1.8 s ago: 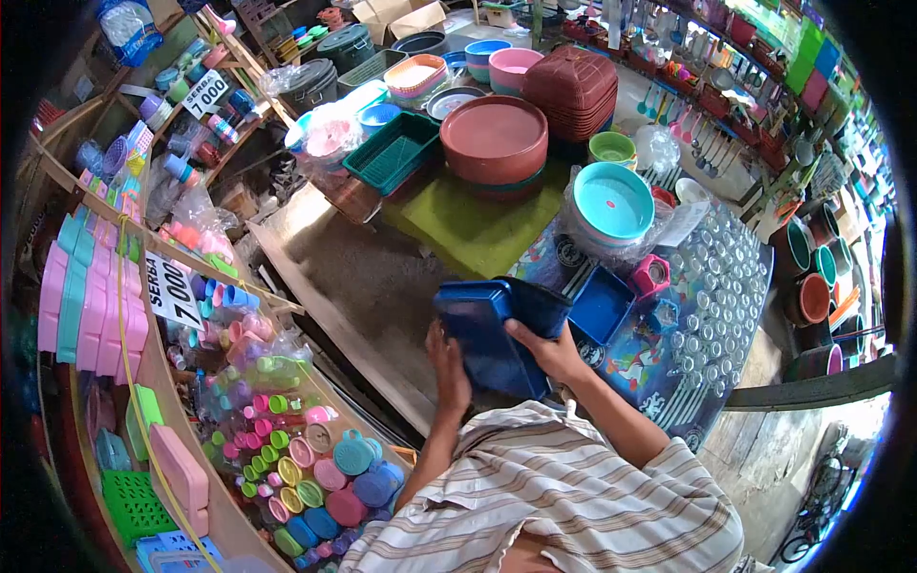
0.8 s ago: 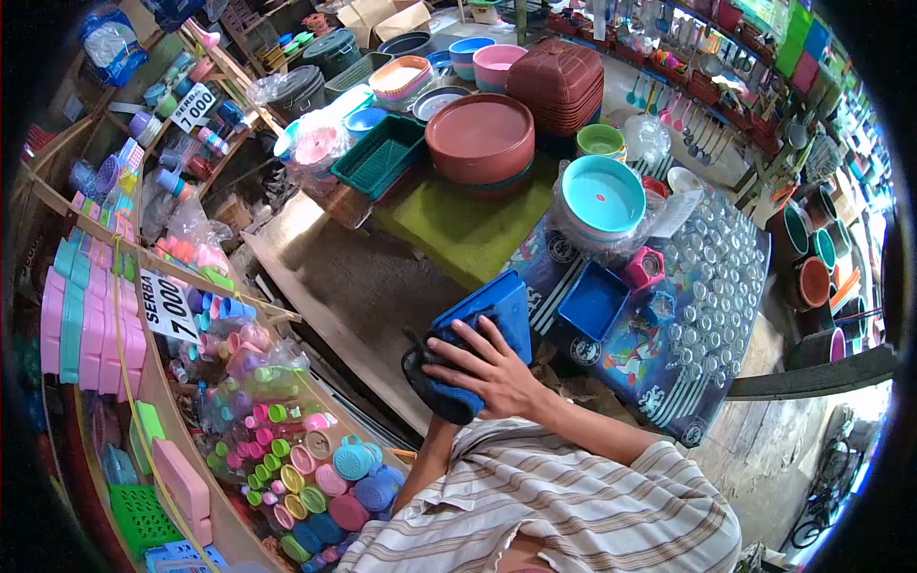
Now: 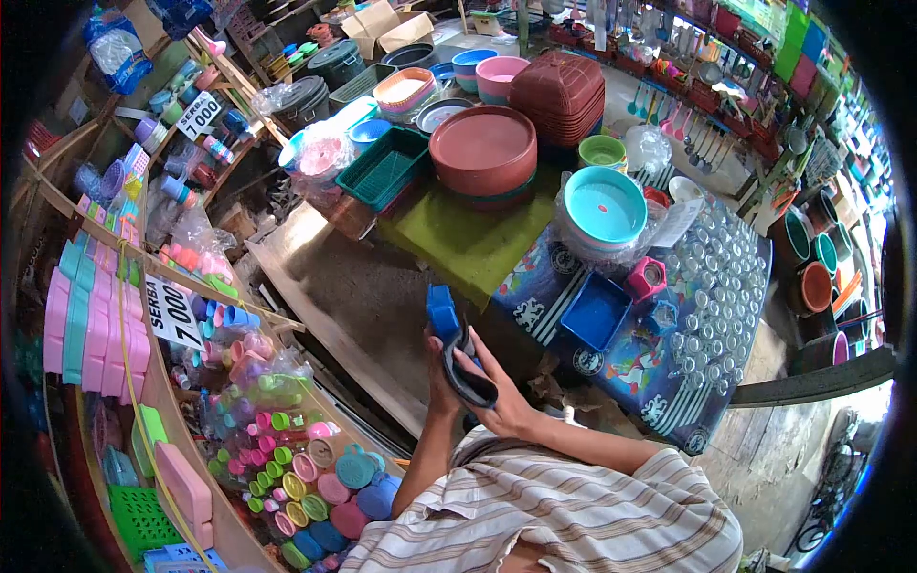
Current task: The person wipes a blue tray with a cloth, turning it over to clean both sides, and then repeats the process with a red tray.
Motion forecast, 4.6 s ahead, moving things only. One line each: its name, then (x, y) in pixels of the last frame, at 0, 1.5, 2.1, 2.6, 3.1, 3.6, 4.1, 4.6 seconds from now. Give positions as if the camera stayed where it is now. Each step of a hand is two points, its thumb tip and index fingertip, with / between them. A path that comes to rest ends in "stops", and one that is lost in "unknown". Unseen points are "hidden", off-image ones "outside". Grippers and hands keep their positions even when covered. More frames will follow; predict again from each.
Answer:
blue plastic tray: (446, 321) (511, 340) (498, 348) (477, 334) (514, 317) (592, 304) (607, 313) (597, 311)
blue and grey cloth: (467, 372) (463, 342) (492, 342) (531, 327) (570, 331) (634, 324) (641, 328) (631, 323)
left hand: (428, 341)/(449, 323) (456, 349)/(469, 331) (445, 346)/(466, 333) (435, 334)/(468, 317) (495, 315)/(498, 312) (623, 317)/(619, 310) (587, 310)/(582, 294) (570, 315)/(566, 305)
right hand: (459, 396)/(453, 351) (488, 381)/(447, 329) (511, 386)/(478, 333) (532, 358)/(523, 311) (570, 354)/(571, 317) (616, 330)/(629, 310) (628, 325)/(627, 328) (625, 317)/(629, 324)

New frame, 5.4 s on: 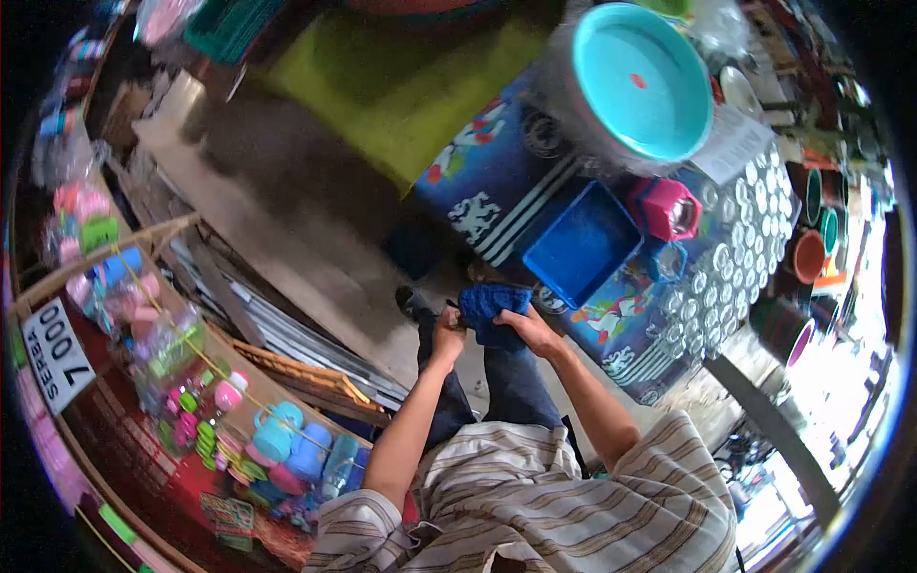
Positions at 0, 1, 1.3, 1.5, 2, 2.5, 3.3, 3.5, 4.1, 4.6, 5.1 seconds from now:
blue plastic tray: (414, 249) (403, 248) (403, 247) (402, 248) (405, 259) (401, 306) (362, 382) (343, 380) (411, 422) (367, 364) (359, 456)
blue and grey cloth: (491, 311) (422, 231) (422, 232) (421, 234) (425, 243) (432, 291) (445, 386) (459, 457) (311, 537) (321, 518) (301, 519)
left hand: (465, 320)/(462, 301) (397, 266)/(398, 268) (399, 266)/(396, 264) (399, 264)/(396, 263) (402, 275)/(402, 278) (378, 326)/(385, 325) (309, 365)/(358, 348) (268, 387)/(326, 354) (324, 445)/(366, 397) (331, 412)/(349, 379) (285, 450)/(322, 405)
right hand: (493, 317)/(491, 302) (415, 251)/(427, 225) (415, 250)/(426, 226) (414, 251)/(426, 229) (415, 260)/(435, 233) (434, 307)/(440, 274) (439, 407)/(437, 363) (420, 472)/(432, 426) (325, 537)/(300, 542) (332, 528)/(301, 513) (283, 525)/(274, 484)

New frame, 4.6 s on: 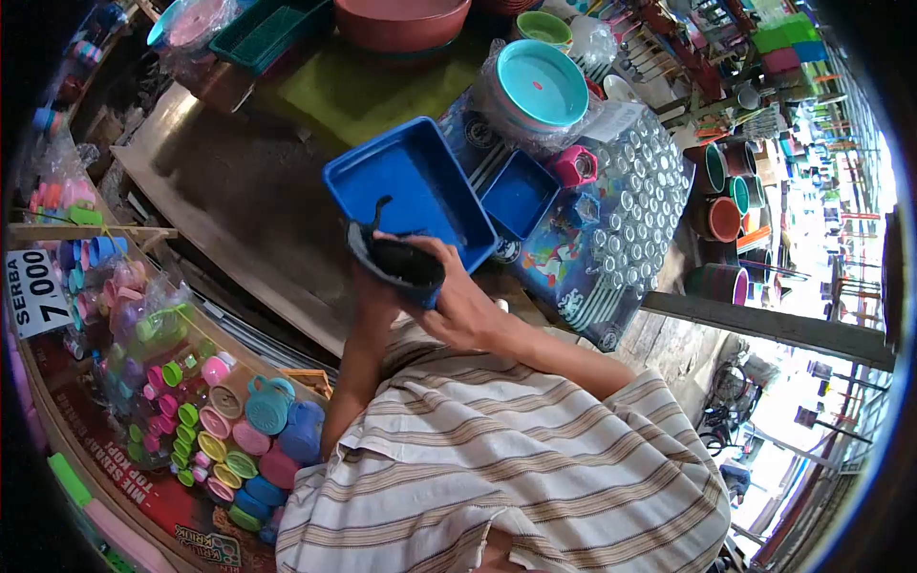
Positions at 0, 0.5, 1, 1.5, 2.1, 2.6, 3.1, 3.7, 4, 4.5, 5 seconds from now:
blue plastic tray: (410, 198) (414, 243) (419, 219) (381, 237) (425, 257) (434, 245) (412, 265) (426, 253) (400, 245) (391, 227) (423, 229)
blue and grey cloth: (397, 264) (415, 183) (374, 281) (395, 336) (484, 183) (419, 244) (414, 185) (447, 210) (429, 230) (434, 283) (505, 218)
left hand: (373, 255)/(386, 232) (357, 236)/(385, 212) (413, 293)/(397, 252) (335, 279)/(370, 256) (358, 254)/(402, 235) (371, 257)/(411, 232) (361, 271)/(395, 240) (381, 275)/(402, 249) (368, 282)/(389, 255) (343, 273)/(371, 235) (398, 257)/(372, 213)
right hand: (398, 301)/(381, 253) (383, 225)/(387, 182) (390, 310)/(361, 263) (426, 363)/(384, 317) (458, 232)/(461, 183) (407, 297)/(398, 247) (427, 226)/(420, 166) (455, 238)/(455, 190) (454, 255)/(443, 196) (439, 309)/(424, 270) (462, 238)/(462, 211)

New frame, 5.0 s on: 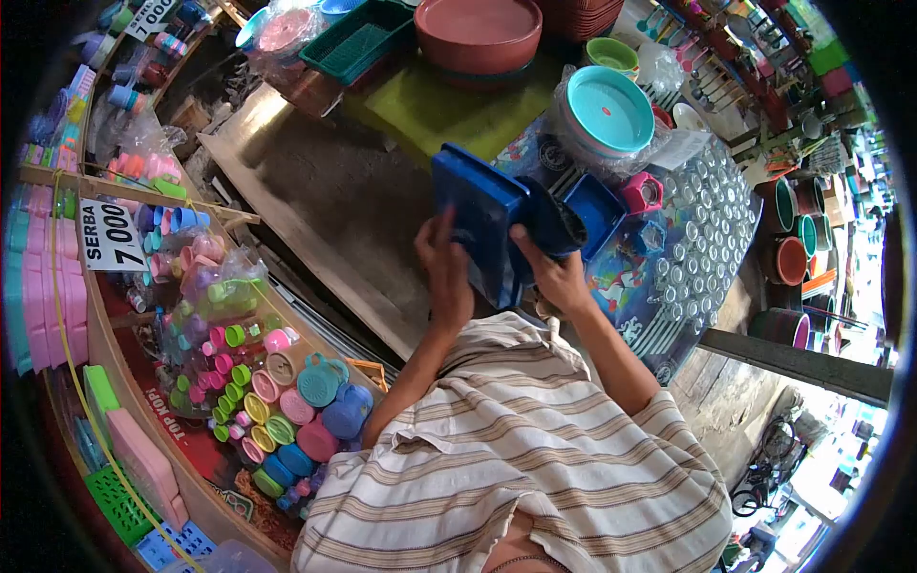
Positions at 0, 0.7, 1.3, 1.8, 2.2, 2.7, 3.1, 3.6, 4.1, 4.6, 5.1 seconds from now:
blue plastic tray: (480, 223) (465, 257) (473, 274) (475, 212) (442, 225) (442, 209) (439, 224) (439, 221) (516, 250) (468, 269) (455, 234)
blue and grey cloth: (550, 219) (508, 214) (463, 257) (436, 255) (459, 295) (445, 252) (469, 314) (451, 305) (432, 237) (471, 201) (503, 267)
left hand: (457, 245)/(439, 209) (385, 249)/(423, 238) (419, 258)/(429, 235) (434, 254)/(447, 226) (407, 233)/(449, 217) (415, 241)/(447, 217) (370, 229)/(408, 213) (387, 245)/(417, 225) (435, 249)/(444, 227) (395, 254)/(429, 224) (404, 239)/(436, 212)
right hand: (511, 233)/(515, 211) (504, 230)/(513, 179) (483, 279)/(457, 217) (440, 287)/(422, 225) (471, 326)/(436, 267) (455, 280)/(438, 219) (492, 334)/(450, 288) (476, 329)/(440, 274) (454, 268)/(421, 212) (491, 243)/(469, 171) (516, 300)/(505, 238)

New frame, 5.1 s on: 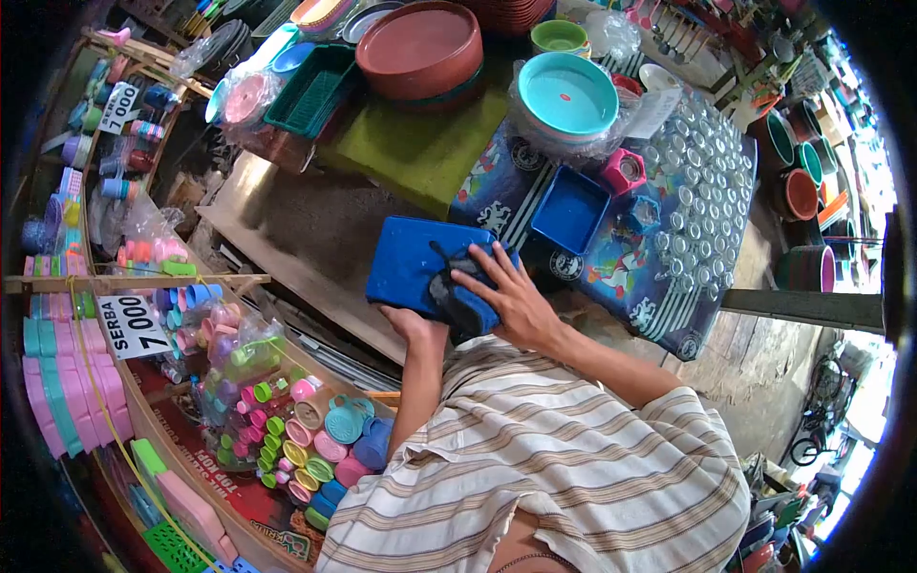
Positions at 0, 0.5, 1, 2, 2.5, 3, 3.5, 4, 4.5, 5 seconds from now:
blue plastic tray: (427, 268) (519, 233) (577, 220) (572, 209) stops
blue and grey cloth: (464, 297) (546, 262) (618, 238) (616, 240) (484, 281) (463, 317) (477, 278) stops
left hand: (375, 287)/(401, 254) (514, 246)/(534, 241) (571, 219)/(562, 201) (548, 224)/(535, 204) (512, 301)/(504, 290) (493, 313)/(494, 310) (452, 306)/(454, 306) stops
right hand: (487, 323)/(457, 270) (547, 287)/(555, 226) (607, 230)/(610, 247) (605, 241)/(608, 238) (502, 278)/(492, 257) (470, 317)/(477, 312) (470, 283)/(481, 274) (464, 281)/(471, 278) (464, 284)/(473, 277) (466, 287)/(479, 279)

